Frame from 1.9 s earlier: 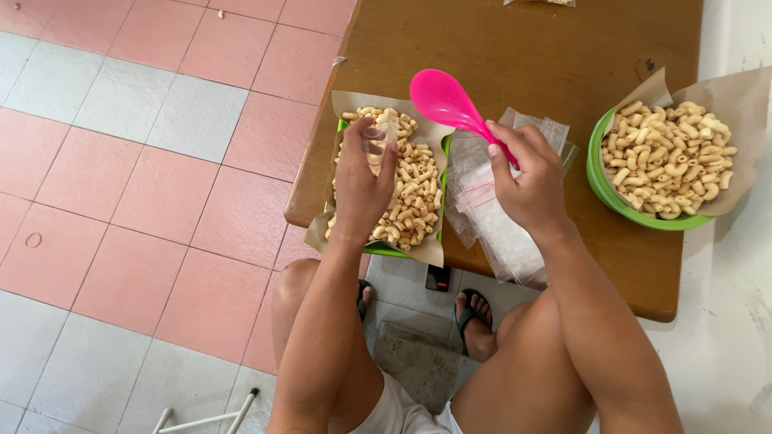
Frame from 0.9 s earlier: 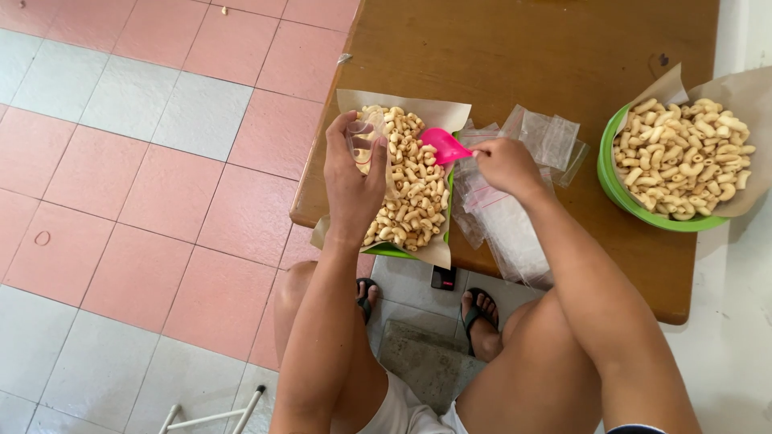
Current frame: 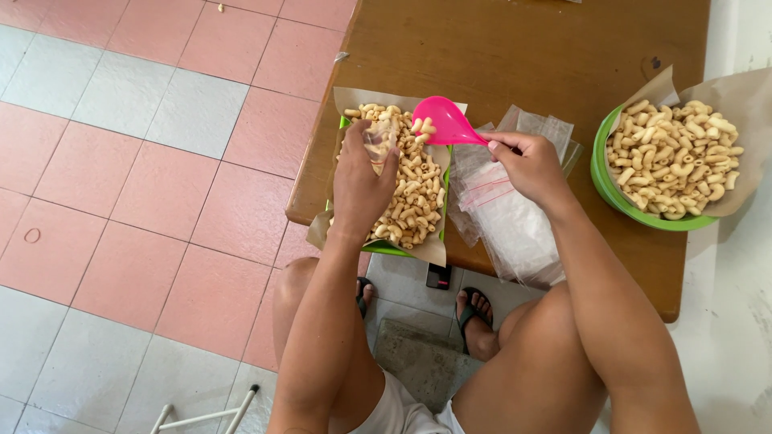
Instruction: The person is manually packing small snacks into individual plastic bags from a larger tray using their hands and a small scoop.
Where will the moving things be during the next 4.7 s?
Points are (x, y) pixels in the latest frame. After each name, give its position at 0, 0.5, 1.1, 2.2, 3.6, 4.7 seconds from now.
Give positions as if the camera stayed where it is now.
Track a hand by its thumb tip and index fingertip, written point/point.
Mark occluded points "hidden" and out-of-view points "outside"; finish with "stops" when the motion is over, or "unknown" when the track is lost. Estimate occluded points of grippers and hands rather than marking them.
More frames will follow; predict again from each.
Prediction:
pink plastic scoop: (449, 124) (430, 130) (456, 112) (441, 147) (438, 151) (446, 142)
small clear zip bag: (381, 143) (401, 155) (381, 142) (366, 139) (376, 139) (383, 145)
left hand: (398, 151)/(370, 121) (417, 169)/(387, 128) (392, 139)/(371, 112) (378, 134)/(352, 111) (390, 141)/(364, 113) (401, 152)/(373, 120)
right hand: (491, 150)/(481, 137) (476, 157)/(465, 142) (494, 146)/(489, 127) (476, 155)/(468, 152) (462, 165)/(454, 163) (483, 161)/(472, 154)

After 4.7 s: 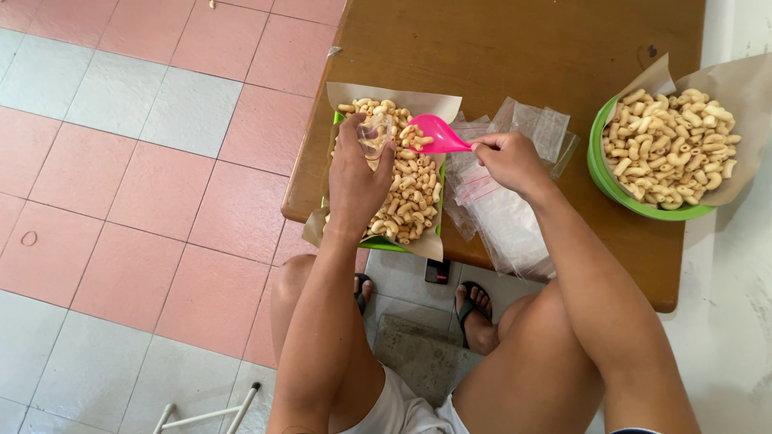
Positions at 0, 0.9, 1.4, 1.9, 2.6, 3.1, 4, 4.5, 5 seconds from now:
pink plastic scoop: (440, 136) (441, 143) (425, 125) (436, 110) (440, 113) (428, 121) (442, 114) (429, 130) (442, 106)
small clear zip bag: (376, 140) (378, 141) (393, 153) (382, 134) (366, 137) (361, 134) (384, 145) (402, 148) (388, 135)
left hand: (395, 147)/(366, 115) (395, 150)/(366, 116) (408, 165)/(378, 125) (388, 142)/(376, 116) (370, 128)/(344, 102) (366, 127)/(341, 101) (400, 159)/(368, 123) (414, 165)/(382, 123) (405, 145)/(376, 110)
right hand: (478, 154)/(467, 147) (484, 160)/(473, 154) (471, 151)/(461, 137) (479, 144)/(473, 127) (460, 134)/(459, 120) (452, 135)/(446, 130) (486, 137)/(475, 126) (474, 156)/(466, 141) (484, 140)/(478, 121)

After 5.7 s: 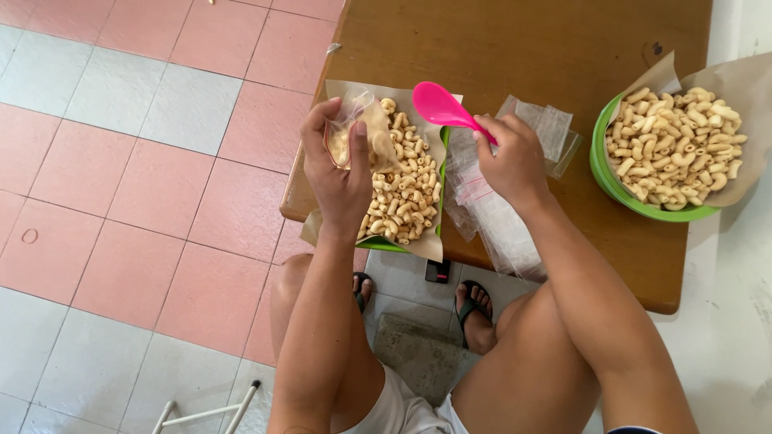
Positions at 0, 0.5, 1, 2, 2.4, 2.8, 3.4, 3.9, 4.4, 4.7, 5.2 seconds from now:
pink plastic scoop: (445, 108) (429, 114) (425, 116) (430, 125) (440, 100) (440, 124) (433, 131) (445, 104) (432, 111) (438, 103) (453, 95)
small clear zip bag: (363, 135) (360, 135) (353, 137) (395, 153) (385, 135) (365, 136) (343, 134) (356, 135) (395, 148) (395, 142) (443, 173)
left hand: (358, 127)/(333, 103) (350, 122)/(329, 100) (343, 121)/(321, 99) (409, 164)/(382, 124) (391, 146)/(377, 117) (380, 128)/(342, 97) (343, 121)/(305, 110) (383, 125)/(341, 109) (423, 154)/(387, 131) (423, 147)/(388, 121) (469, 190)/(447, 142)
right hand: (477, 133)/(476, 119) (452, 133)/(451, 121) (452, 130)/(447, 126) (476, 149)/(470, 135) (481, 134)/(478, 119) (467, 141)/(465, 131) (462, 142)/(456, 139) (486, 126)/(479, 117) (485, 137)/(478, 123) (483, 138)/(483, 118) (460, 155)/(464, 148)

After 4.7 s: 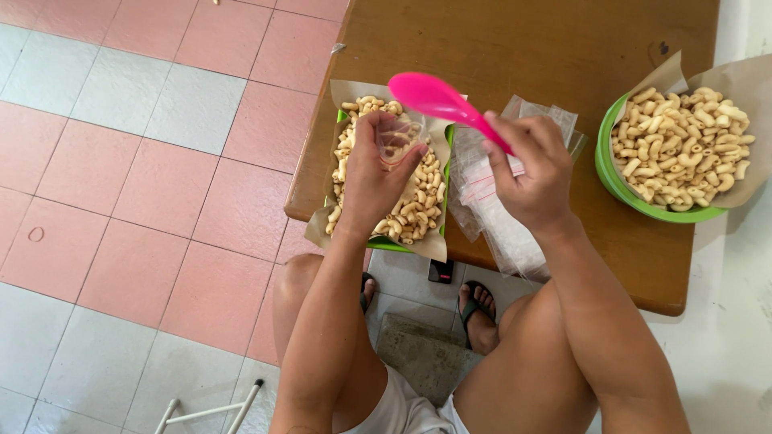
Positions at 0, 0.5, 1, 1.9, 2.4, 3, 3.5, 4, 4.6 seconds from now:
pink plastic scoop: (442, 102) (456, 94) (519, 72) (530, 57) (505, 66) (451, 115) (430, 120) (429, 128) (423, 144)
small clear zip bag: (398, 141) (446, 172) (475, 162) (457, 165) (378, 140) (360, 134) stops
left hand: (426, 147)/(391, 120) (472, 190)/(450, 142) (496, 201)/(452, 131) (472, 173)/(442, 132) (397, 140)/(356, 109) (379, 132)/(338, 105) stops
right hand: (487, 138)/(487, 117) (464, 155)/(467, 148) (493, 139)/(497, 145) (537, 116)/(504, 121) (500, 125)/(505, 104) (474, 133)/(471, 123) (453, 137)/(443, 119) (452, 140)/(440, 134) (447, 151)/(436, 145)

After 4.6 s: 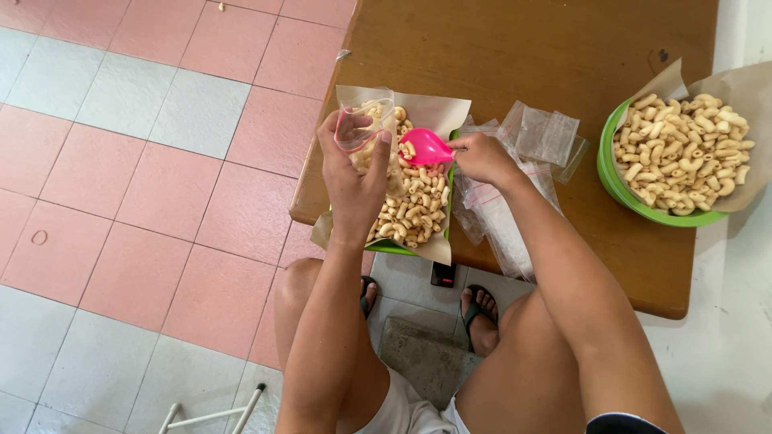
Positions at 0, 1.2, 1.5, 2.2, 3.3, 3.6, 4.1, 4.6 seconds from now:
pink plastic scoop: (428, 148) (462, 104) (445, 123) (425, 130) (453, 105) (436, 121) (464, 94) (440, 123)
small clear zip bag: (370, 135) (390, 136) (366, 137) (357, 128) (393, 145) (410, 152) (382, 141) (368, 139)
left hand: (384, 133)/(345, 110) (404, 149)/(373, 120) (392, 140)/(346, 114) (381, 130)/(338, 108) (406, 156)/(376, 131) (429, 160)/(397, 133) (398, 137)/(379, 121) (376, 131)/(353, 114)
right hand: (452, 154)/(441, 149) (494, 131)/(487, 103) (472, 141)/(462, 122) (448, 145)/(436, 137) (484, 132)/(473, 105) (481, 144)/(466, 118) (498, 122)/(493, 92) (466, 136)/(458, 123)

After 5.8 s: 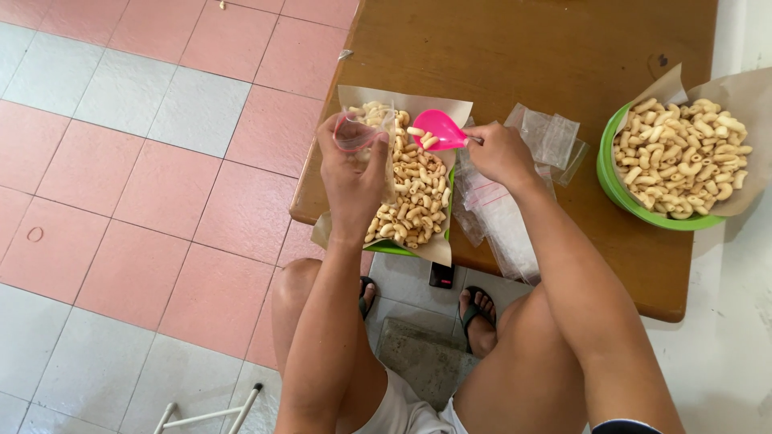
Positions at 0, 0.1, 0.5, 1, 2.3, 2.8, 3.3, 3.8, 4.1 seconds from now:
pink plastic scoop: (443, 133) (446, 124) (456, 94) (437, 122) (433, 137) (440, 144) (454, 122) (463, 119) (453, 113)
small clear zip bag: (368, 140) (375, 137) (407, 152) (416, 158) (355, 140) (360, 144) (377, 145) (379, 141) (397, 147)
left hand: (386, 135)/(351, 115) (395, 140)/(361, 118) (429, 159)/(397, 133) (444, 161)/(410, 134) (361, 132)/(324, 117) (367, 131)/(328, 113) (395, 145)/(357, 126) (396, 149)/(359, 127) (414, 165)/(380, 136)
right hand: (467, 146)/(457, 135) (471, 142)/(462, 129) (489, 125)/(480, 105) (472, 143)/(467, 120) (461, 156)/(450, 145) (475, 154)/(464, 146) (493, 145)/(480, 128) (501, 146)/(490, 125) (499, 142)/(486, 119)

